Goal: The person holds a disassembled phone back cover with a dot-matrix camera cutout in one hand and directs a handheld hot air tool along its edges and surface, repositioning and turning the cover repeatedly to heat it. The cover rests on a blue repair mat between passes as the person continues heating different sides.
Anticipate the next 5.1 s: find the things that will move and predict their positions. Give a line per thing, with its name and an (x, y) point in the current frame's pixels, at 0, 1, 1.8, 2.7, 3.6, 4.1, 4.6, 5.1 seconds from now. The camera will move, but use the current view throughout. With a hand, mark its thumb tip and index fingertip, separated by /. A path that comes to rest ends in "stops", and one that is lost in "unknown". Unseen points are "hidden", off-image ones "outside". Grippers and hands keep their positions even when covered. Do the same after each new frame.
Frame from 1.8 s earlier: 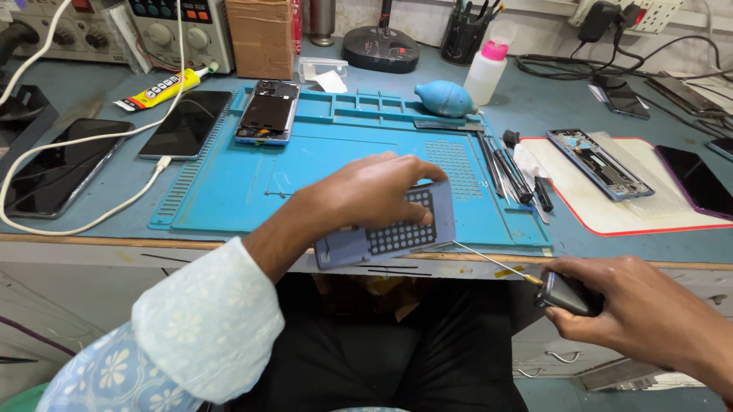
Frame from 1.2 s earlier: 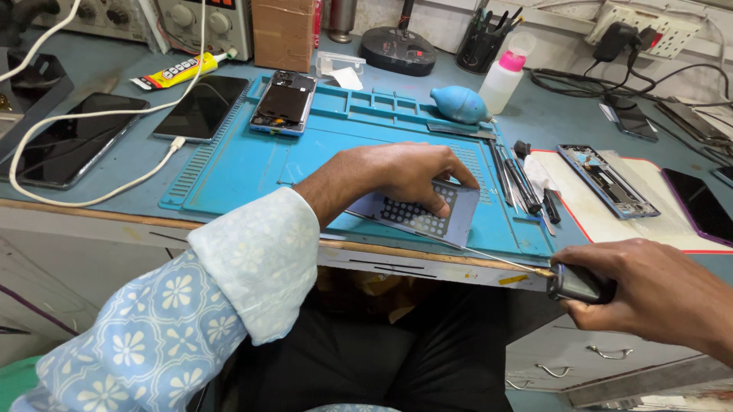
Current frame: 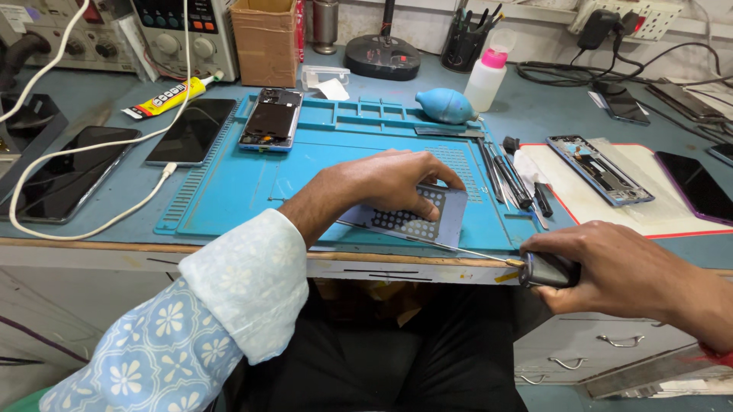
lavender phone back cover: (401, 213) (402, 213) (401, 214) (391, 213) (388, 230) (389, 241) stops
black handheld tool with thin metal rod: (552, 271) (542, 267) (536, 271) (510, 315) (538, 322) (540, 337) (549, 323) (556, 313)
left hand: (433, 224)/(463, 186) (434, 226)/(464, 187) (432, 225)/(462, 187) (428, 217)/(445, 183) (436, 224)/(447, 183) (431, 227)/(433, 191) (437, 223)/(450, 185) (453, 260)/(461, 257)
right hand: (540, 298)/(524, 250) (528, 297)/(513, 245) (517, 300)/(506, 256) (487, 323)/(488, 292) (517, 330)/(527, 312) (523, 347)/(529, 322) (522, 330)/(531, 301) (537, 333)/(536, 292)

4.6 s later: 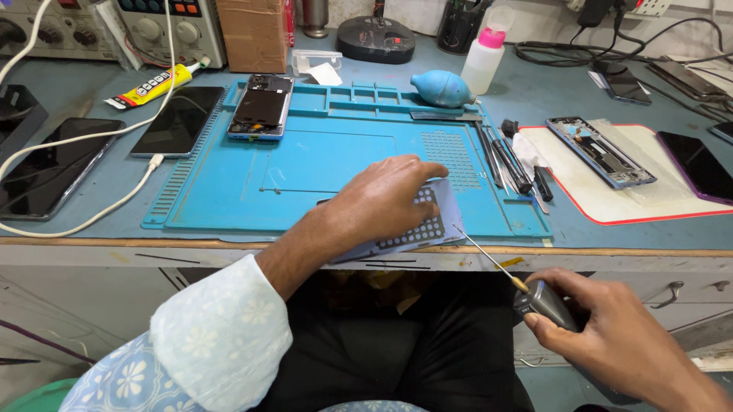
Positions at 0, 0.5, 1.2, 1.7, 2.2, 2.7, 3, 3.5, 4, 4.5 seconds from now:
black handheld tool with thin metal rod: (549, 308) (556, 297) (526, 284) (511, 277) (496, 277) (515, 281) (520, 281) (553, 300) (557, 320) (554, 305)
left hand: (435, 210)/(448, 170) (452, 248)/(460, 244) (416, 210)/(425, 200) (409, 196)/(414, 186) (392, 150)/(395, 147) (276, 180)/(288, 167) (272, 180)/(274, 168) (415, 242)/(421, 185) (417, 266)/(456, 176) (421, 267)/(453, 178)
right hand: (522, 316)/(531, 286) (537, 319)/(536, 278) (505, 305)/(517, 265) (491, 294)/(514, 260) (475, 294)/(498, 268) (487, 293)/(516, 267) (490, 291)/(513, 263) (529, 314)/(543, 288) (528, 337)/(538, 295) (534, 329)/(532, 273)

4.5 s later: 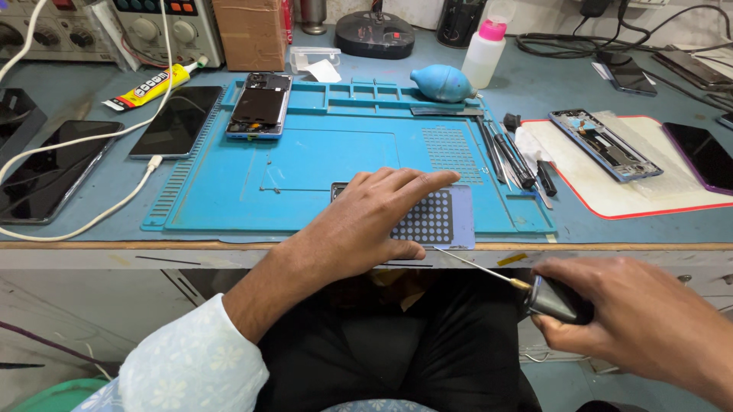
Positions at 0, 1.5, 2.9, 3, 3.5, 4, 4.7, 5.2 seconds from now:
black handheld tool with thin metal rod: (559, 301) (557, 296) (559, 298) (563, 299) (551, 302) (541, 306) (542, 306) (522, 329)
left hand: (423, 265)/(455, 174) (398, 260)/(426, 208) stops
right hand: (538, 325)/(537, 269) (548, 323)/(544, 271) (540, 324)/(540, 266) (540, 323)/(540, 265) (532, 324)/(533, 264) (520, 331)/(526, 277) (523, 331)/(524, 273) (505, 356)/(508, 298)

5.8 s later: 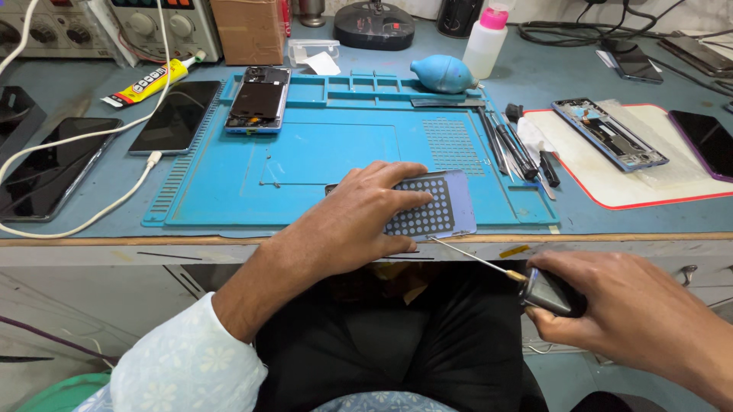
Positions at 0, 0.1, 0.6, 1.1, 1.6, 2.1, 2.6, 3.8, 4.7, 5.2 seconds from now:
black handheld tool with thin metal rod: (554, 294) (552, 293) (551, 295) (567, 282) (557, 282) (557, 282) (555, 281) (556, 282) (548, 285) (554, 292)
left hand: (411, 254)/(432, 200) (411, 254)/(434, 200) (411, 254)/(434, 200) (420, 250)/(434, 208) (435, 247)/(426, 237) (430, 244)/(417, 237) (424, 255)/(440, 238) (425, 254)/(431, 240) (427, 217)/(430, 207) (392, 196)/(399, 186)
right hand: (534, 318)/(538, 262) (534, 318)/(532, 260) (530, 319)/(530, 260) (537, 301)/(547, 259) (530, 293)/(544, 258) (534, 294)/(541, 257) (532, 293)/(540, 253) (536, 296)/(541, 255) (532, 303)/(530, 257) (529, 311)/(530, 269)

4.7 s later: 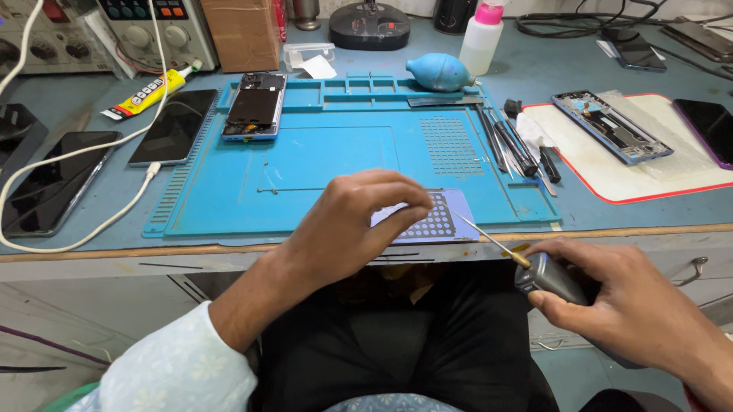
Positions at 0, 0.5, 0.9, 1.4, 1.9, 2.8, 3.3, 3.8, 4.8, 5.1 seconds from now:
black handheld tool with thin metal rod: (553, 282) (559, 289) (572, 285) (581, 291) (604, 292) (588, 307) (573, 314) (564, 314) stops
left hand: (425, 218)/(428, 208) (390, 198)/(397, 188) (269, 179)/(274, 165) (366, 223)/(370, 164) (424, 253)/(443, 172) (424, 251)/(441, 171) (426, 253)/(439, 171) stops
right hand: (537, 300)/(534, 253) (535, 309)/(535, 266) (551, 302)/(552, 263) (560, 310)/(559, 276) (582, 315)/(583, 269) (568, 327)/(575, 279) (553, 332)/(568, 283) (542, 332)/(560, 282) (541, 332)/(561, 289) (540, 333)/(563, 293)

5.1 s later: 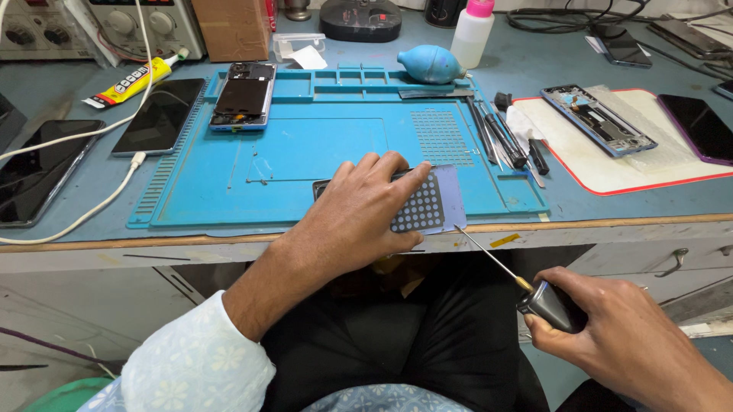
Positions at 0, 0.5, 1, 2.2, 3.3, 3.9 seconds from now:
black handheld tool with thin metal rod: (552, 308) (550, 308) (540, 307) (529, 321) (528, 329) (574, 295)
left hand: (417, 244)/(425, 166) (417, 246)/(427, 165) (416, 242)/(431, 167) (409, 234)/(410, 223) (283, 173)/(285, 167) (341, 200)/(344, 163)
right hand: (527, 323)/(550, 284) (525, 323)/(548, 282) (517, 322)/(529, 284) (510, 344)/(529, 282) (506, 348)/(520, 302) (541, 308)/(561, 272)

